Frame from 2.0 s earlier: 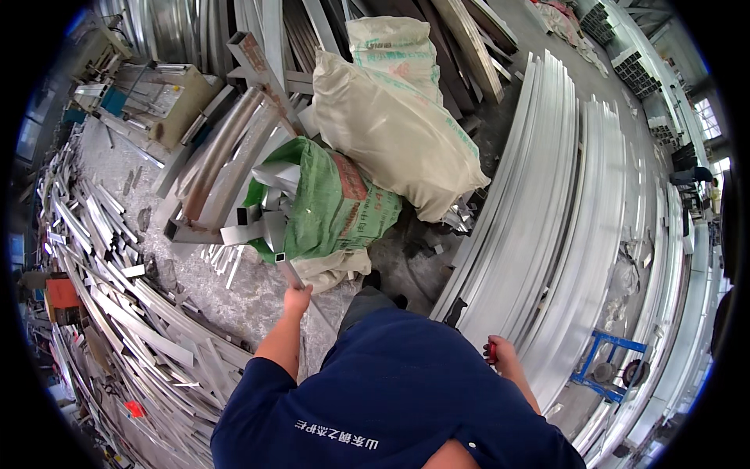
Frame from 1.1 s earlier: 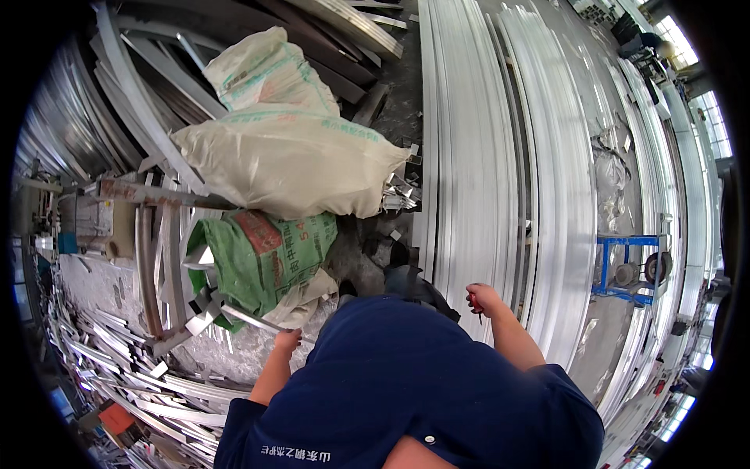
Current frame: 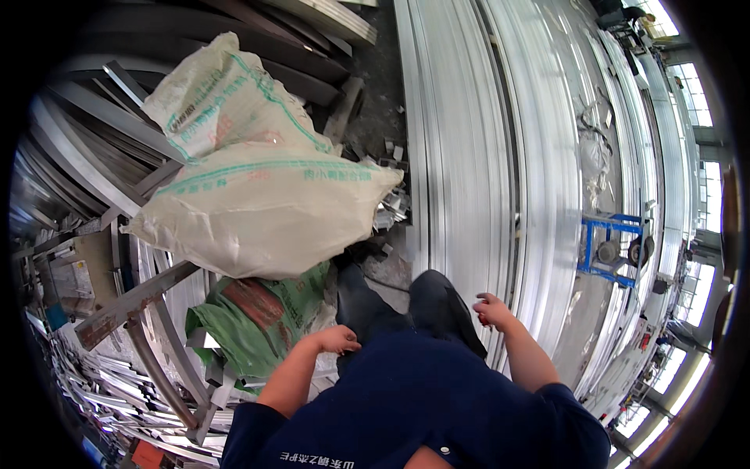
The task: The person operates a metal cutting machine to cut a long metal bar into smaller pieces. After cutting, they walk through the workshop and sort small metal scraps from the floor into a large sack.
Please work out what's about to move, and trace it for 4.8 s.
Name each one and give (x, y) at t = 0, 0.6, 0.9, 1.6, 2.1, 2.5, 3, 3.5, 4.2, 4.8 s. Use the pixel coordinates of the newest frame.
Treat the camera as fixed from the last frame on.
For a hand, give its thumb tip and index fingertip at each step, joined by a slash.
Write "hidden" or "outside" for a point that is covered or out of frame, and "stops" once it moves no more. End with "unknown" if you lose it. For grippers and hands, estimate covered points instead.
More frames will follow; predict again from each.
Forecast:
red tape measure: (484, 317) (509, 216) (474, 190) (470, 177) (468, 169) stops
beige woven sack with green stripe: (264, 211) (264, 211) (264, 211) (264, 211) (303, 217) (279, 203) (268, 228) (163, 268) (459, 175) (333, 36)
left hand: (360, 348)/(349, 351) (384, 349)/(372, 354) (370, 302)/(366, 309) (374, 258)/(364, 260) (371, 241)/(360, 237) (389, 253)/(384, 249) (354, 288)/(344, 270) unknown
right hand: (474, 308)/(477, 299) (501, 216)/(508, 216) (469, 194)/(475, 189) (444, 169)/(448, 150) (360, 182)/(353, 181) (378, 201)/(377, 201) (378, 158)/(358, 167) unknown

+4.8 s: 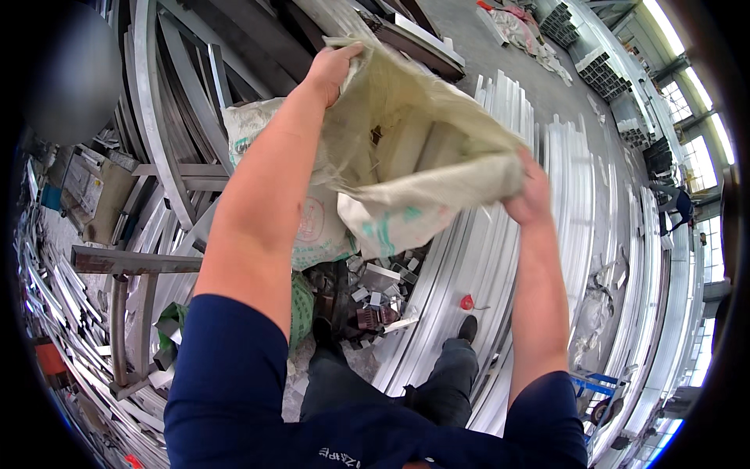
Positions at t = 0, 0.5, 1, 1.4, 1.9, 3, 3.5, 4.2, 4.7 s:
beige woven sack with green stripe: (410, 152) (374, 162) (377, 161) (385, 256) stops
left hand: (360, 43)/(361, 49) (320, 262)/(303, 230) (340, 209)/(345, 194) (303, 311)/(300, 300) (294, 390)/(281, 390) (364, 318)/(357, 319) (373, 326)/(368, 324) (372, 321)/(363, 324) (365, 338)/(359, 338)
right hand: (521, 150)/(501, 141) (428, 124)/(435, 140) (465, 184)/(461, 188) (474, 388)/(474, 395) (384, 411)/(387, 406) (334, 415)/(337, 415) stops

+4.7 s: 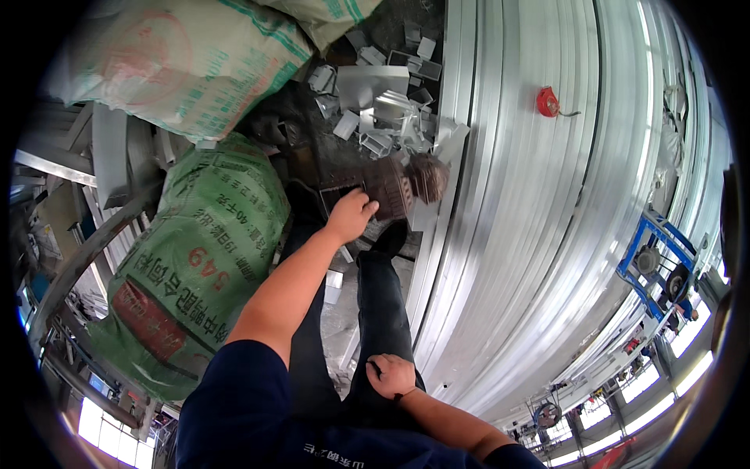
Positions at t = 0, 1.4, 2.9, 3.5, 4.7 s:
beige woven sack with green stripe: (334, 18) hidden hidden outside outside

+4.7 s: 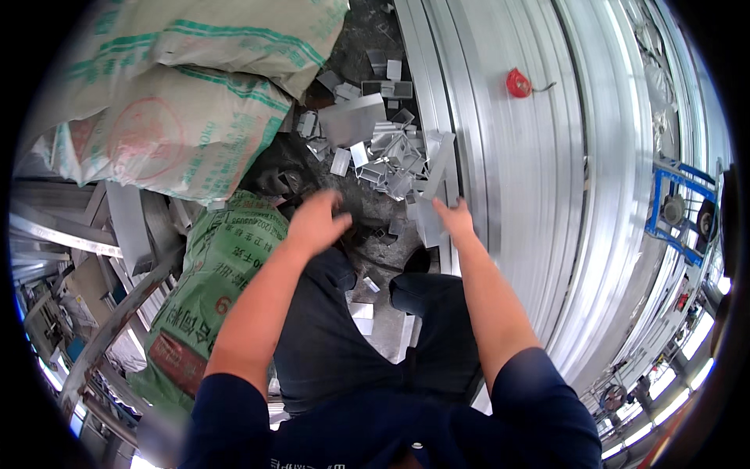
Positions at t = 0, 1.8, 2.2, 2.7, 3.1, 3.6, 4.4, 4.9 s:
narrow aluminium tube offcut: (438, 168) (458, 154) (413, 104) (389, 127) (340, 216) (335, 233) (361, 146) (361, 146)
wide aluminium box section: (353, 120) (352, 121) (347, 124) (340, 136) (334, 158) (327, 190) (281, 111) (283, 141)
flat square aluminium plate: (429, 220) (395, 178) (365, 182) (354, 201) (360, 189) (341, 184) (343, 157) (344, 147)
left hand: (345, 218)/(336, 200) (341, 133)/(335, 118) (301, 153)/(342, 138) (307, 164)/(355, 150) (295, 175)/(347, 154) (280, 175)/(334, 153) (227, 125)/(248, 102) (238, 156)/(249, 131)
right hand: (434, 202)/(460, 198) (430, 182)/(444, 158) (395, 160)/(417, 122) (381, 181)/(412, 141) (376, 236)/(374, 200) (370, 236)/(334, 194) (371, 194)/(368, 168) (347, 142)/(357, 127)

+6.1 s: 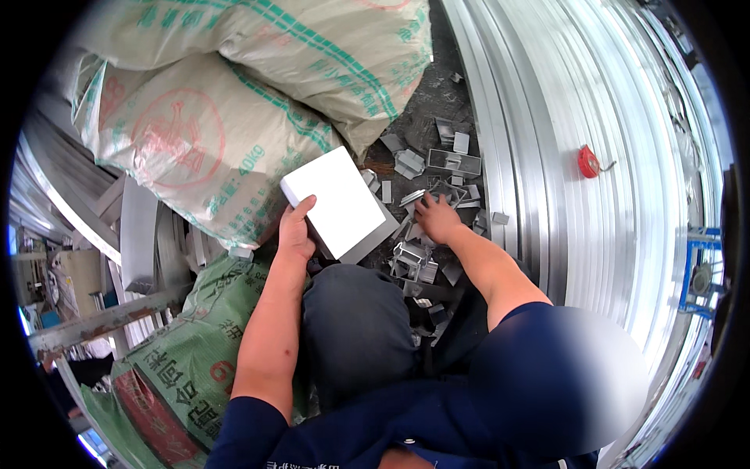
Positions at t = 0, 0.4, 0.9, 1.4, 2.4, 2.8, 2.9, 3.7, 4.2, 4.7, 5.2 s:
beige woven sack with green stripe: (311, 53) (311, 53) (311, 53) (311, 53) (311, 53) (311, 53) (311, 53) (311, 53) (311, 53) outside outside
wide aluminium box section: (333, 202) (351, 211) (355, 222) (349, 224) (363, 189) (95, 147) (38, 162) hidden hidden hidden hidden
small bunch of aluminium offcuts: (414, 199) (414, 193) (361, 198) (363, 201) (354, 148) (66, 118) hidden hidden hidden hidden hidden
handful of aluminium scraps: (412, 260) (412, 260) (412, 260) (402, 263) (511, 136) (532, 139) (525, 168) (556, 176) hidden outside hidden
left hand: (311, 198)/(312, 191) (322, 201)/(331, 201) (316, 205)/(339, 198) (312, 205)/(334, 198) (300, 162)/(330, 151) (38, 194)/(70, 142) unknown
right hand: (425, 226)/(419, 214) (425, 206)/(429, 192) (390, 173)/(405, 152) (409, 278)/(405, 241) (525, 148)/(519, 113) (551, 135)/(538, 124) (543, 155)/(532, 148) (606, 154)/(584, 135) unknown

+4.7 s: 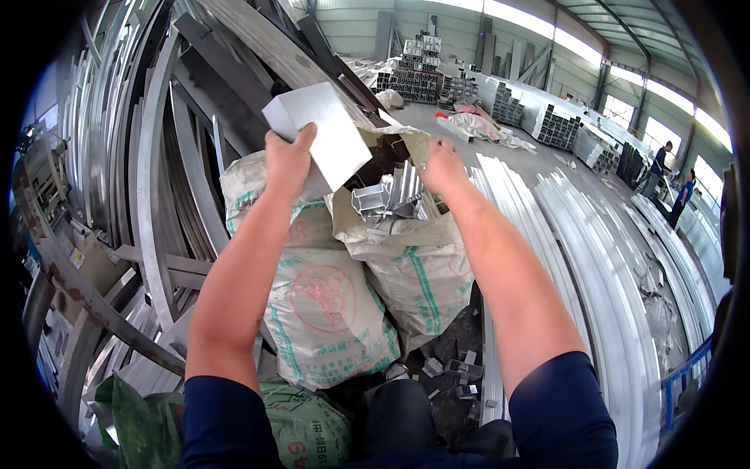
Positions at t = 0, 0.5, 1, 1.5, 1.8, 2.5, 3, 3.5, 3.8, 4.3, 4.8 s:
beige woven sack with green stripe: (404, 240) (418, 217) (419, 221) (426, 256) (410, 250) (456, 338) stops
wide aluminium box section: (320, 134) (373, 151) (409, 143) hidden hidden hidden hidden hidden hidden hidden hidden
left hand: (316, 127)/(291, 133) (364, 135)/(357, 143) (407, 152)/(387, 165) (372, 222)/(384, 197) (338, 139)/(328, 125) (418, 331)/(425, 314) (407, 391)/(406, 382) (426, 393)/(418, 384) (415, 429)/(399, 427) (422, 464)/(408, 446) (418, 458)/(409, 447)
right hand: (433, 167)/(444, 138) (469, 117)/(463, 118) (455, 126)/(454, 123) (508, 196)/(507, 191) (516, 314)/(517, 309) (480, 406)/(480, 402) (501, 402)/(498, 402) (472, 419)/(470, 410) (434, 439)/(438, 423) (442, 438)/(441, 431) (433, 445)/(432, 444)

